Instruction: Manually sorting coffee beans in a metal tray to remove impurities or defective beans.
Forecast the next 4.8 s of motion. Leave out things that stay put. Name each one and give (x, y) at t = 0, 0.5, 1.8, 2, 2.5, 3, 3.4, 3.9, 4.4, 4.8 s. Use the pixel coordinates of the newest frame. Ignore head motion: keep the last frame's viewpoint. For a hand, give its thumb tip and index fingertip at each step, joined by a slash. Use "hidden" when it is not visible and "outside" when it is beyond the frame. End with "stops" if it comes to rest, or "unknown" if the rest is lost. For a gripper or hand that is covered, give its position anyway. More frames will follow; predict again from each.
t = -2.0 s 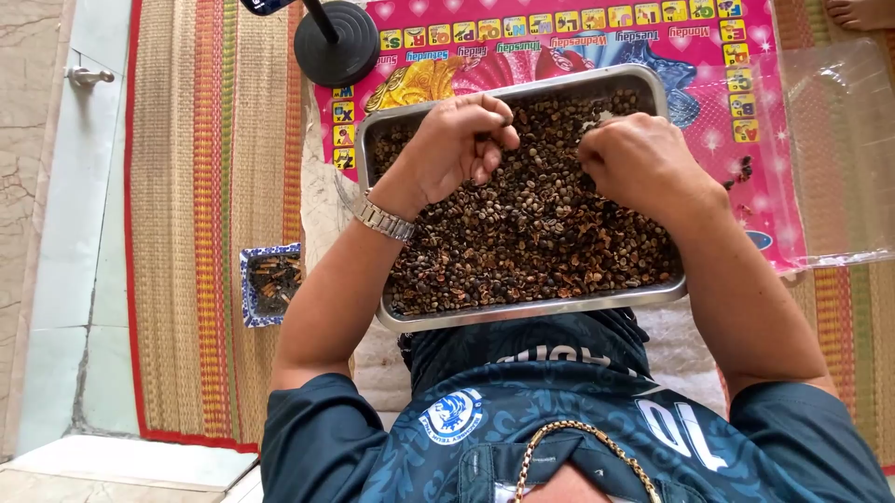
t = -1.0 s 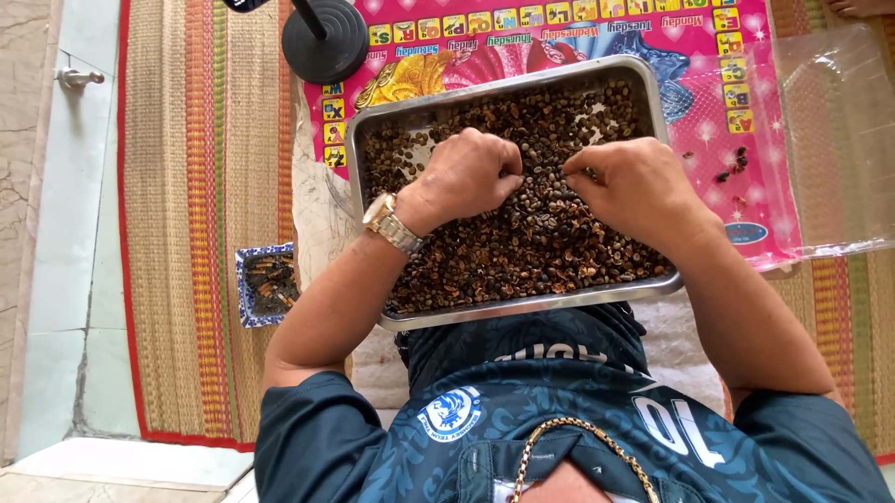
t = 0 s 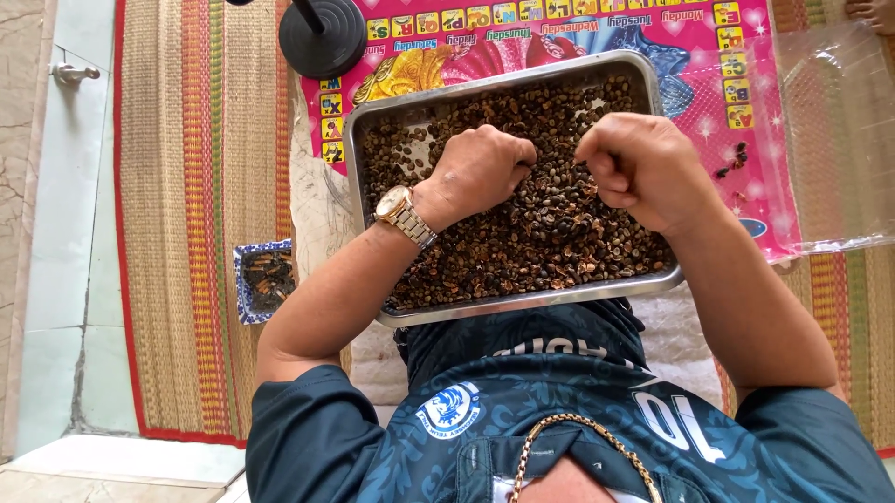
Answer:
handful of dark defective coffee beans: hidden hidden (594, 160) (593, 180) hidden hidden hidden hidden hidden (560, 183)
left hand: (519, 167)/(529, 166) (513, 129)/(510, 134) (476, 104)/(493, 116) (494, 145)/(492, 148) (483, 145)/(478, 147) (474, 158)/(479, 168) (475, 181)/(478, 187) (517, 172)/(518, 179) (511, 174)/(517, 177) (534, 122)/(539, 125)
right hand: (603, 134)/(587, 148) (566, 206)/(562, 197) (590, 133)/(566, 140) (569, 151)/(556, 155) (562, 159)/(539, 160) (526, 209)/(521, 194) (547, 175)/(535, 169) (546, 195)/(542, 186) (575, 159)/(573, 157) (569, 148)/(534, 163)

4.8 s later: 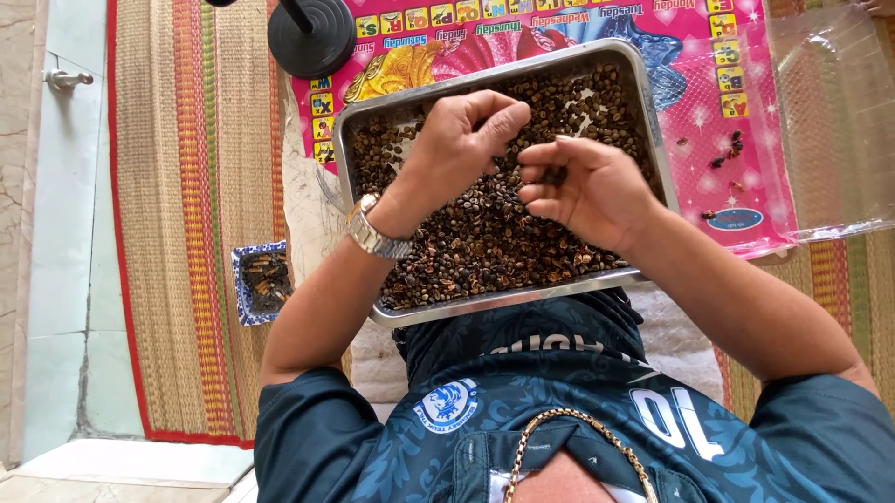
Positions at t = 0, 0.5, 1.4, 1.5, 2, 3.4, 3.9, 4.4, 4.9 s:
handful of dark defective coffee beans: (554, 176) (657, 125) hidden hidden hidden hidden hidden hidden hidden
left hand: (523, 116)/(529, 118) (491, 106)/(495, 86) (468, 138)/(472, 142) (479, 151)/(485, 155) (483, 137)/(487, 146) (475, 170)/(477, 180) (478, 199)/(480, 186) (468, 167)/(475, 170) (479, 213)/(484, 203)
right hand: (561, 140)/(527, 157) (664, 91)/(641, 98) (554, 168)/(554, 161) (536, 181)/(528, 176) (539, 143)/(514, 146) (521, 173)/(526, 180) (510, 180)/(539, 192) (513, 207)/(513, 200) (523, 144)/(541, 173)

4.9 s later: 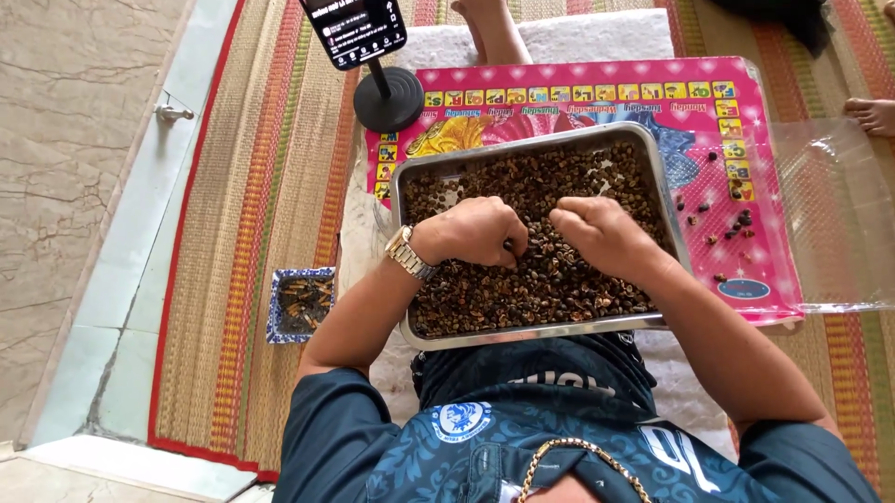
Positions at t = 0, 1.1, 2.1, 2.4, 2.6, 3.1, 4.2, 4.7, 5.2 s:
left hand: (509, 266)/(515, 258) (575, 257)/(590, 254) (504, 262)/(506, 259) (509, 225)/(510, 234) (515, 219)/(516, 221) (503, 234)/(514, 239) (513, 163)/(518, 167) (567, 193)/(563, 195) (517, 175)/(530, 173)
right hand: (557, 211)/(570, 239) (576, 190)/(568, 203) (581, 247)/(584, 220) (540, 270)/(539, 252) (548, 247)/(546, 244) (571, 213)/(568, 206) (612, 163)/(591, 170) (589, 168)/(560, 186) (727, 136)/(699, 149)

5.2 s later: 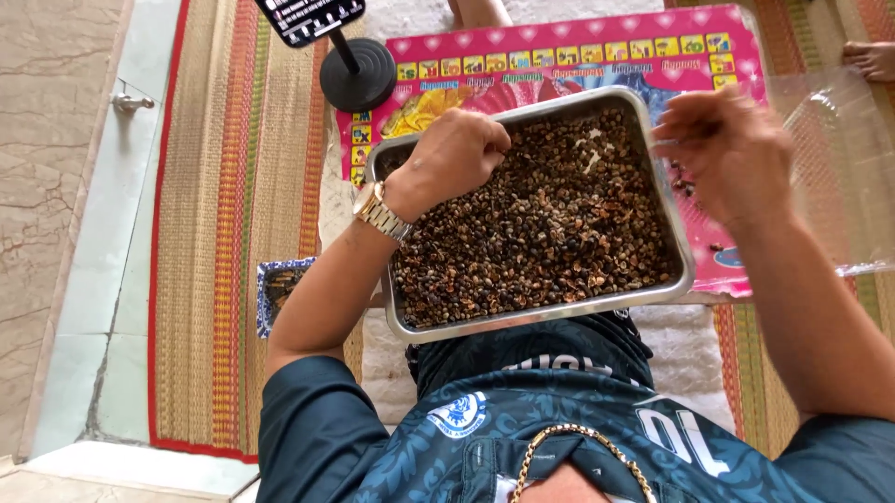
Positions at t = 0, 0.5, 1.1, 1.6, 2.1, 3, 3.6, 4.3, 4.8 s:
left hand: (496, 150)/(510, 147) (521, 162)/(518, 166) (504, 176)/(508, 171) (498, 172)/(503, 161) (474, 204)/(496, 191) (519, 170)/(520, 159) (488, 146)/(481, 138) (502, 166)/(505, 167) (536, 201)/(546, 175)
right hand: (717, 94)/(688, 110) (614, 172)/(612, 157) (541, 221)/(535, 213) (573, 154)/(551, 164) (717, 96)/(684, 108) (525, 157)/(505, 176) (681, 136)/(687, 155) (572, 191)/(567, 171) (547, 196)/(535, 189)

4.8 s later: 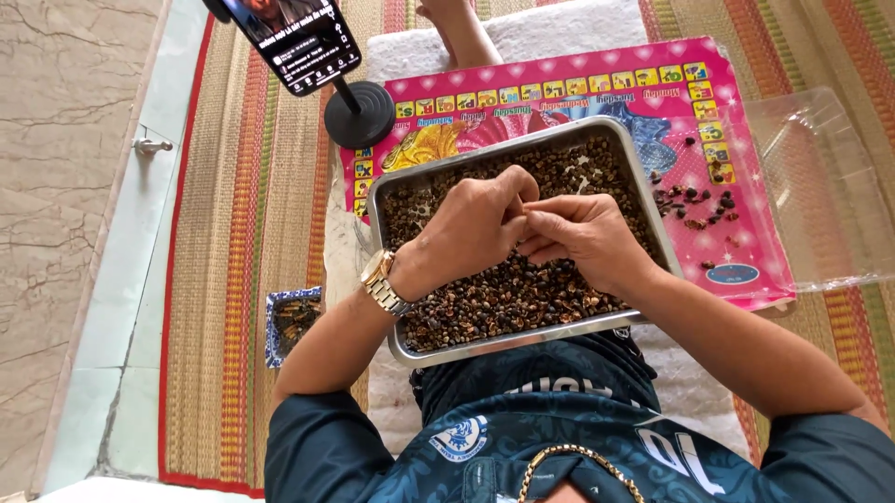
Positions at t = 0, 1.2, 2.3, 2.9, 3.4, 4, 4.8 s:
left hand: (523, 223)/(530, 198) (478, 244)/(485, 239) (484, 170)/(484, 174) (493, 189)/(498, 187) (516, 241)/(525, 238) (499, 257)/(509, 246) (482, 262)/(484, 264)
right hand: (536, 217)/(524, 211) (600, 204)/(596, 187) (533, 220)/(534, 215) (531, 231)/(526, 220) (543, 233)/(534, 227) (669, 184)/(640, 185) (537, 269)/(536, 270)

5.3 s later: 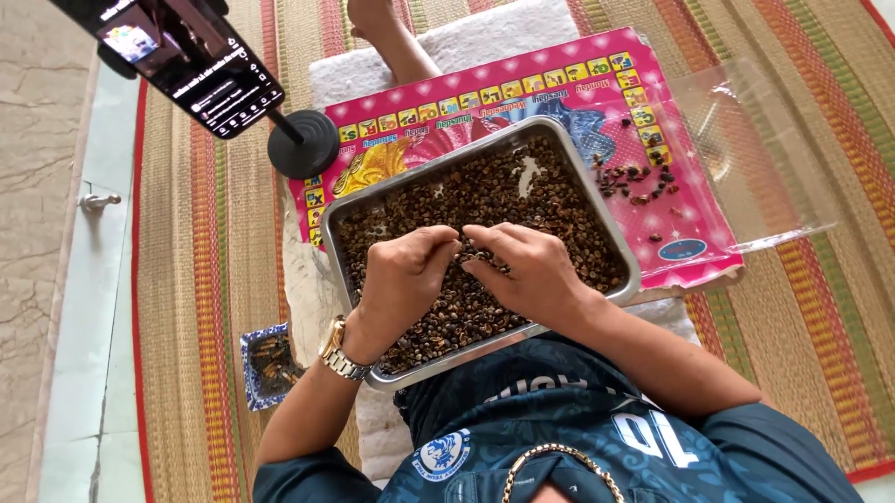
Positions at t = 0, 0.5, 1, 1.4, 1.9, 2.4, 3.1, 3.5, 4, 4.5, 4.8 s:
left hand: (456, 245)/(460, 240) (463, 254)/(466, 236) (439, 285)/(442, 250) (433, 312)/(432, 291) (445, 296)/(452, 299) (446, 315)/(452, 301) (444, 284)/(455, 284) (458, 298)/(454, 290) (459, 285)/(461, 278) (467, 287)/(468, 280) (468, 288)/(470, 281)
right hand: (470, 263)/(462, 232) (476, 257)/(468, 253) (620, 197)/(621, 186) (546, 244)/(546, 227) (485, 296)/(491, 284) (478, 283)/(477, 279) (481, 276)/(471, 272) (482, 274)/(473, 267) (480, 281)/(478, 274) stops

